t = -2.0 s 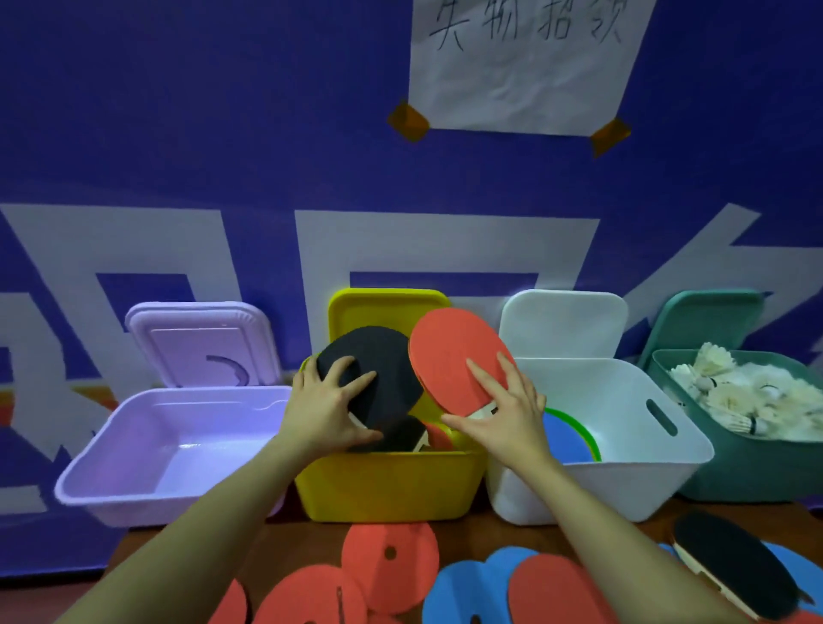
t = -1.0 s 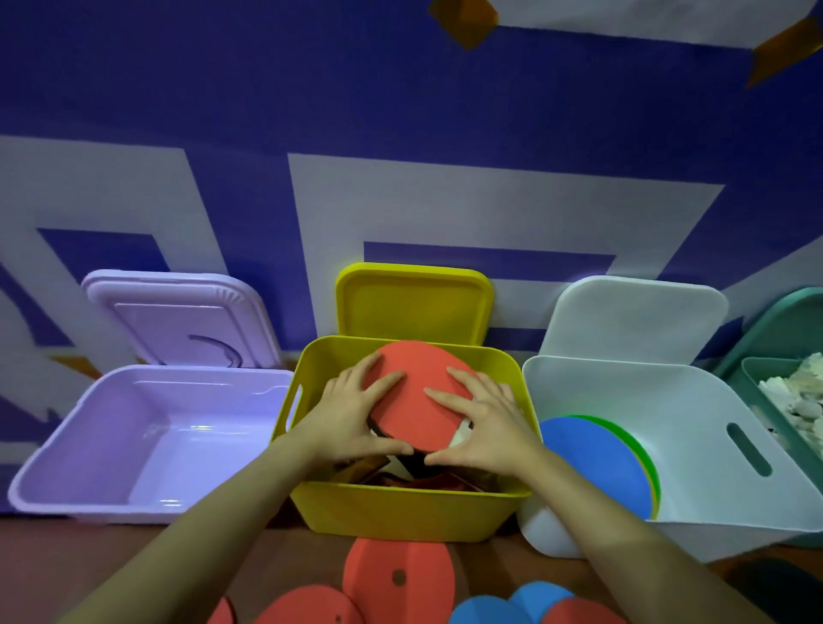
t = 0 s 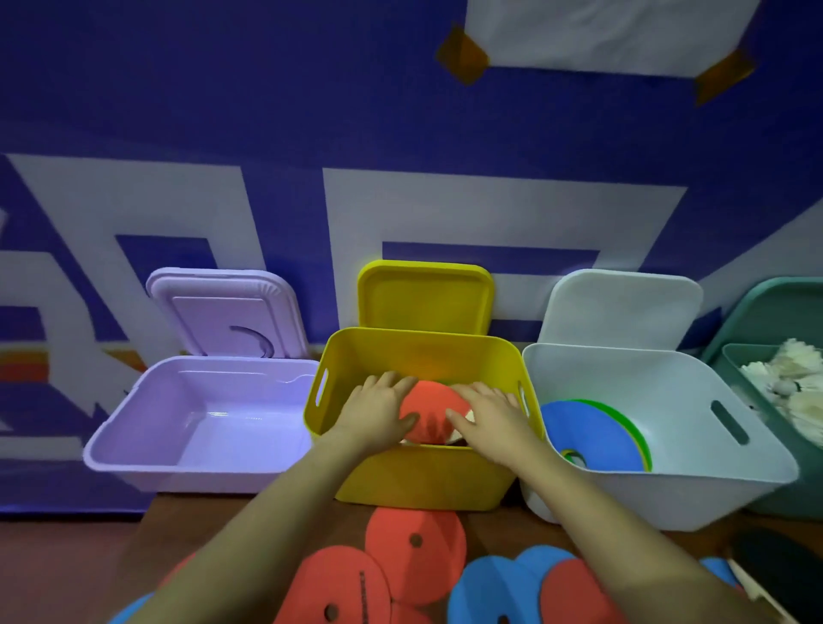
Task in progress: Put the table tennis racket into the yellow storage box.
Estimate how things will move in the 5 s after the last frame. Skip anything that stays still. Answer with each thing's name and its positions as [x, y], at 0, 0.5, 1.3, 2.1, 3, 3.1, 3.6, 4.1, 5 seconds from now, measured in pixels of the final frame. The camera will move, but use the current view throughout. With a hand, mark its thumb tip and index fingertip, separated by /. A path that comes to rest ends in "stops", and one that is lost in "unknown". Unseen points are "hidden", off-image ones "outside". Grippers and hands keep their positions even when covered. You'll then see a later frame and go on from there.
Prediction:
red table tennis racket: [576, 594] [576, 594] [543, 601] [544, 595] [601, 589] [610, 594] [626, 584] [647, 593] outside
black table tennis racket: [779, 570] [779, 570] [779, 570] [779, 570] [758, 576] [752, 573] [724, 562] [718, 560] [679, 558]
left hand: [419, 410]/[418, 369] [491, 553]/[489, 487] outside outside/[596, 607] outside outside outside/[657, 602] outside/[654, 598] outside
right hand: [445, 405]/[447, 378] [541, 596]/[541, 541] outside/[640, 619] outside/[693, 621] outside/[731, 610] outside [758, 616]/[779, 565] [752, 614]/[780, 572] outside

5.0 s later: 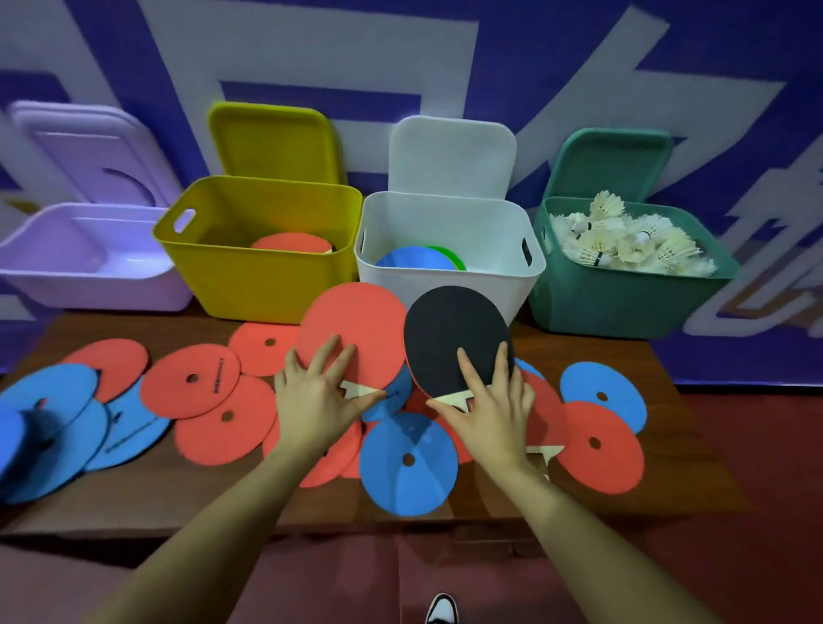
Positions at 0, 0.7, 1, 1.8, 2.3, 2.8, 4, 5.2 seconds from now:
red table tennis racket: [354, 338] [236, 142] [244, 143] [156, 140] [156, 140] hidden hidden hidden
black table tennis racket: [457, 342] [345, 173] [332, 165] [267, 184] [282, 234] [271, 217] [296, 233] [296, 233]
red table tennis racket: [538, 418] [538, 418] [538, 418] [538, 418] [538, 418] [538, 418] [522, 406] [391, 252]
left hand: [383, 392]/[349, 350] [280, 223]/[258, 188] [272, 222]/[275, 191] [246, 205]/[255, 158] [267, 255]/[274, 231] [258, 216]/[265, 193] [501, 437]/[494, 392] [381, 279]/[357, 244]
right hand: [430, 397]/[460, 356] [331, 225]/[354, 178] [325, 213]/[342, 168] [271, 224]/[282, 185] [278, 253]/[292, 231] [286, 220]/[291, 209] [521, 419]/[541, 388] [416, 292]/[422, 252]

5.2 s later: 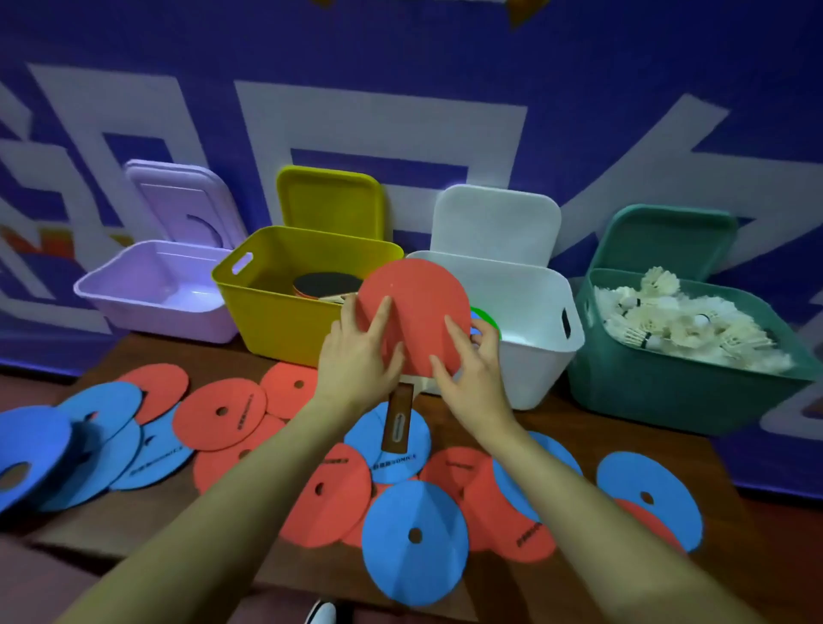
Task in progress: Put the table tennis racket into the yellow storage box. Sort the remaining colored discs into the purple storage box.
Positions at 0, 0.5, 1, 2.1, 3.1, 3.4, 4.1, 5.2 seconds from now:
red table tennis racket: [413, 318] [328, 210] [341, 260] [332, 282] stops
blue saucer cone: [23, 457] [23, 457] [23, 457] [23, 457] [23, 457] [23, 457] [30, 478] [256, 337]
left hand: [400, 344]/[383, 305] [312, 209]/[301, 176] [328, 258]/[336, 238] [314, 302]/[330, 278] [242, 293]/[258, 280] [152, 342]/[176, 327] outside [212, 328]/[203, 278]
right hand: [436, 359]/[447, 319] [348, 233]/[344, 198] [346, 270]/[349, 248] [333, 296]/[338, 277] [297, 289]/[300, 278] [226, 335]/[230, 318] [39, 438]/[78, 398] [296, 322]/[293, 290]

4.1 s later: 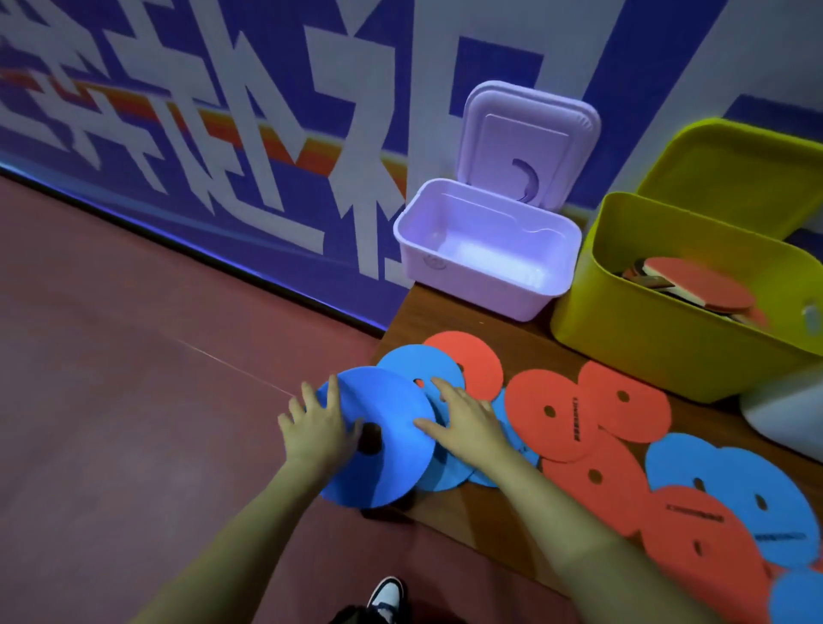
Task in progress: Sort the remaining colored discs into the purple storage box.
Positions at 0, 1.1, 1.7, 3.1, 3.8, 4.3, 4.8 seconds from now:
blue saucer cone: [370, 436] [759, 392] outside outside stops
left hand: [362, 413]/[330, 370] [702, 368]/[695, 296] outside outside outside outside outside
right hand: [418, 418]/[433, 373] outside outside outside outside outside outside

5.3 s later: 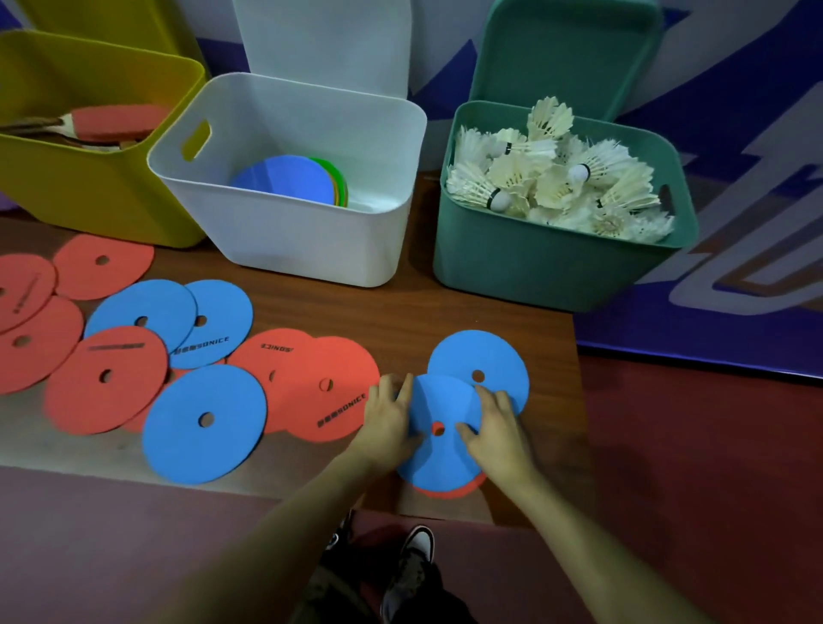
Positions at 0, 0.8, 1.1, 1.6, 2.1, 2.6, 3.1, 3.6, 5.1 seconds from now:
flat blue disc: [438, 430] [447, 437] [470, 387] [474, 400] [478, 411] [473, 408] [358, 390] [337, 400] [236, 321]
flat red disc: [449, 491] [455, 382] [489, 337] [488, 352] hidden hidden hidden hidden hidden
flat blue disc: [478, 369] [478, 369] [478, 369] [483, 338] [494, 351] [481, 345] [359, 324] [328, 334] [190, 251]
flat red disc with lettering: [327, 387] [327, 387] [327, 387] [327, 387] [327, 387] [327, 387] hidden hidden [236, 389]
left hand: [425, 426]/[409, 367] [442, 430]/[429, 366] [459, 381]/[452, 318] [470, 396]/[448, 336] [479, 412]/[450, 341] [471, 411]/[452, 329] [362, 388]/[327, 314] [315, 391]/[307, 336] [208, 314]/[166, 238]
right hand: [458, 422]/[477, 382] [469, 415]/[471, 387] [495, 371]/[505, 346] [497, 381]/[512, 343] [506, 394]/[519, 353] [501, 388]/[497, 346] [386, 361]/[396, 321] [352, 375]/[368, 336] [249, 299]/[259, 249]

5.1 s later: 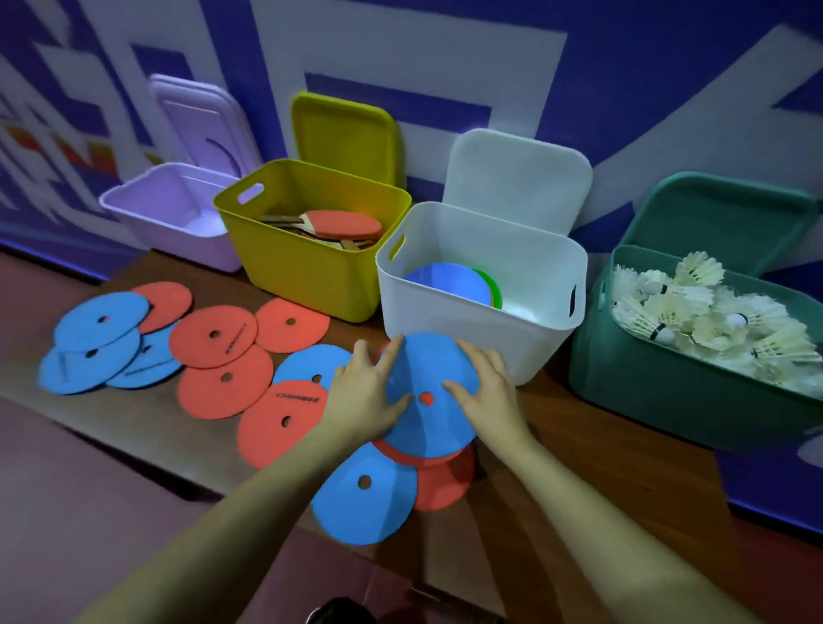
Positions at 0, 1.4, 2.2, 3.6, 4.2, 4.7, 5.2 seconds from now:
flat blue disc: [427, 398] [171, 169] [205, 227] [184, 221] stops
flat blue disc: [431, 340] [166, 120] hidden hidden hidden hidden hidden
flat red disc with lettering: [422, 459] [142, 200] [155, 230] [159, 214] stops
flat blue disc: [102, 320] [102, 320] [102, 320] [112, 323] [110, 364] [101, 363] [149, 307]
flat blue disc: [87, 363] [87, 363] [87, 363] [87, 363] [69, 391] [55, 392] [112, 329]
left hand: [413, 389]/[398, 324] [154, 164]/[135, 113] [188, 211]/[201, 186] [82, 322]/[89, 290] [82, 354]/[88, 320] [77, 357]/[91, 312] [115, 303]/[122, 265]
right hand: [446, 382]/[459, 342] [179, 153]/[186, 120] [210, 208]/[227, 194] [103, 325]/[141, 297] [124, 350]/[150, 332] [104, 350]/[130, 324] [155, 295]/[168, 274]

